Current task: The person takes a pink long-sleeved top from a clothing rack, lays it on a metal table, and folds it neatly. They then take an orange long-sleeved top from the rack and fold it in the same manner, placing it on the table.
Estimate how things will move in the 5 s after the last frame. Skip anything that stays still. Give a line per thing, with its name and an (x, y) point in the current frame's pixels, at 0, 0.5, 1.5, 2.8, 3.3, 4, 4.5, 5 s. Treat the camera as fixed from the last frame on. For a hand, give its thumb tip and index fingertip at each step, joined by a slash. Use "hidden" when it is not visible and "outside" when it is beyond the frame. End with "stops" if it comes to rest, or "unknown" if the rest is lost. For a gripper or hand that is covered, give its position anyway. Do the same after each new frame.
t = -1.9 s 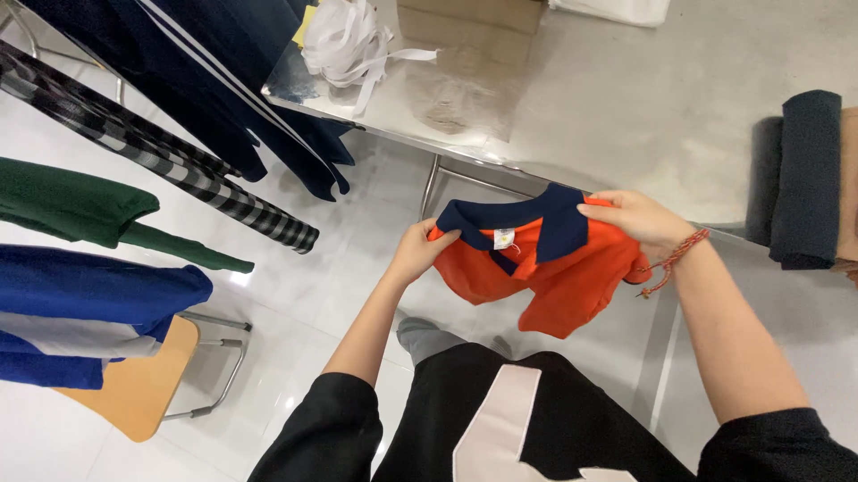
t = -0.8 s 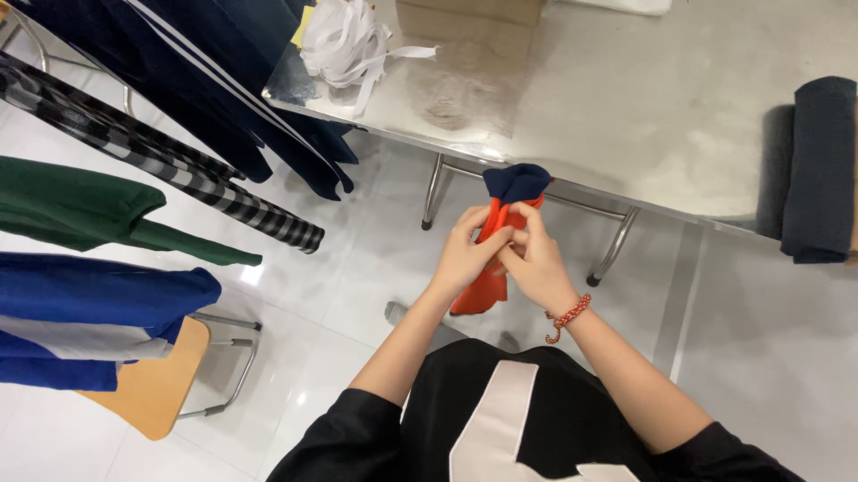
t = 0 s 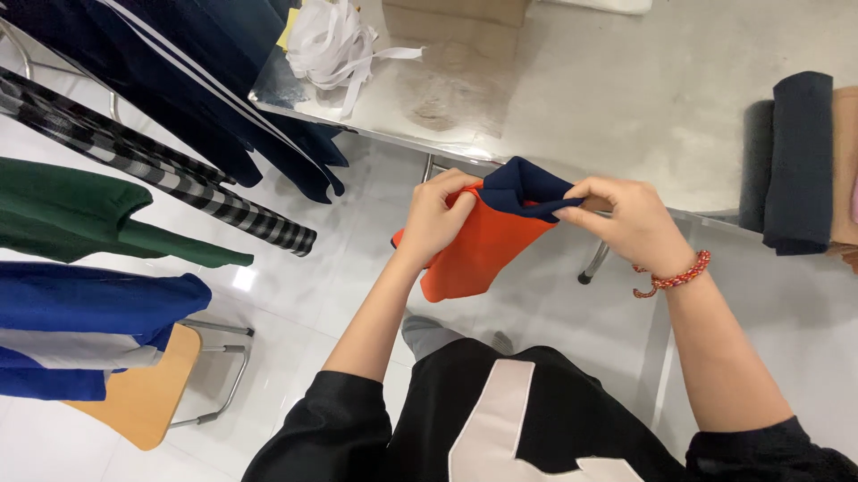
orange polo shirt with navy collar: (483, 238) (482, 216) (585, 212) outside outside outside (671, 52) (637, 76)
left hand: (467, 195)/(490, 190) (474, 177)/(500, 167) (517, 235)/(513, 232) outside outside outside (547, 38)/(545, 50) (522, 68)/(514, 78)
right hand: (564, 212)/(562, 204) (507, 184)/(518, 162) (615, 166)/(605, 151) unknown

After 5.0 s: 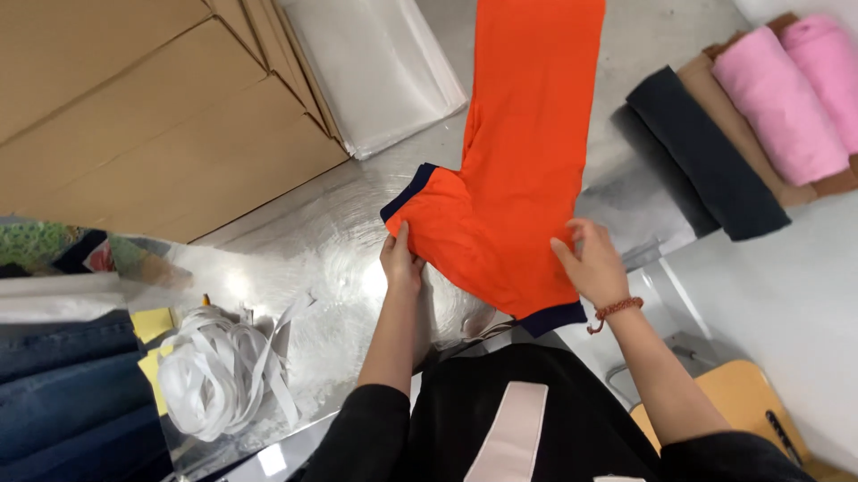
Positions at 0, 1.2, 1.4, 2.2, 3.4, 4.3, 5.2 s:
orange polo shirt with navy collar: (516, 167) (518, 181) (516, 178) (515, 192) (514, 183) (527, 175) (529, 167)
left hand: (406, 223)/(401, 226) (465, 203)/(457, 187) (512, 236)/(524, 216) (470, 258)/(460, 217) (473, 267)/(460, 278) (490, 261)/(487, 259) (509, 283)/(514, 255)
right hand: (548, 249)/(563, 231) (469, 280)/(473, 261) (533, 296)/(517, 275) (554, 329)/(531, 299) (512, 304)/(516, 279) (547, 264)/(560, 281) (560, 251)/(565, 260)

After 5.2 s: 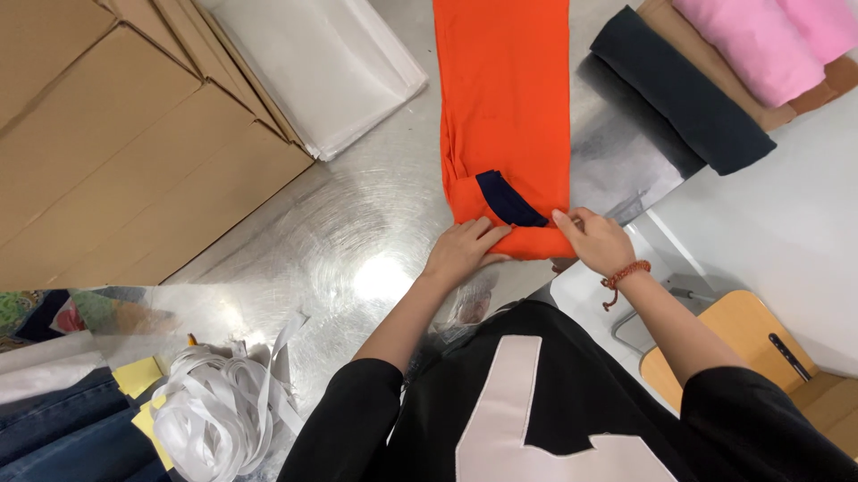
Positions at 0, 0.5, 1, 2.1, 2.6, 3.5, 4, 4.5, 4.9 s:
orange polo shirt with navy collar: (505, 134) (501, 133) (510, 143) (509, 143) (511, 146) (510, 148) (510, 145) (508, 146) (513, 163)
left hand: (506, 257)/(507, 228) (507, 209)/(497, 224) (481, 211)/(473, 217) (497, 222)/(489, 209) (489, 205)/(475, 209) (452, 174)/(446, 176) (502, 232)/(492, 198) (492, 190)/(482, 187) (516, 218)/(498, 198)
right hand: (553, 215)/(559, 223) (517, 250)/(521, 212) (528, 259)/(537, 229) (523, 249)/(527, 208) (527, 220)/(522, 199) (508, 247)/(508, 207) (507, 234)/(507, 200) (521, 230)/(528, 181) (530, 231)/(536, 202)

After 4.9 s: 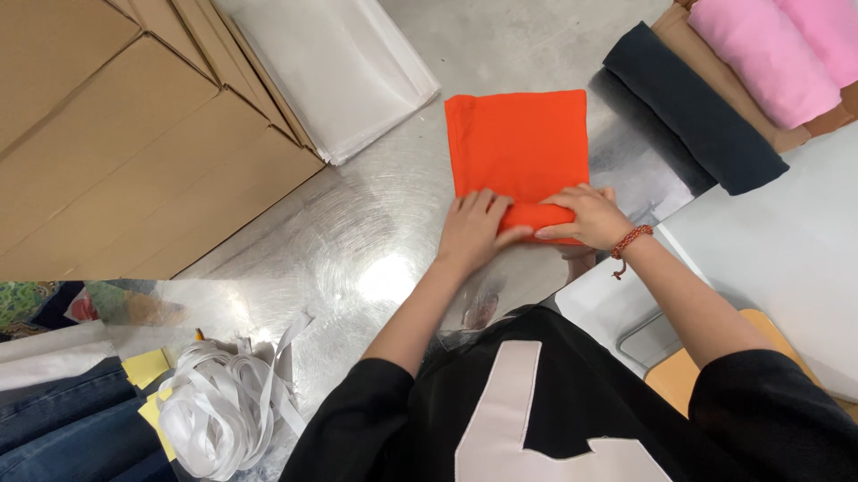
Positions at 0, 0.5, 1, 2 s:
orange polo shirt with navy collar: (520, 170) (512, 179) (507, 173) (506, 194)
left hand: (520, 225)/(504, 205) (500, 202)/(490, 212) (501, 226)/(486, 202) (494, 195)/(480, 198)
right hand: (535, 239)/(542, 210) (511, 253)/(521, 204) (507, 235)/(518, 194) (503, 231)/(506, 187)

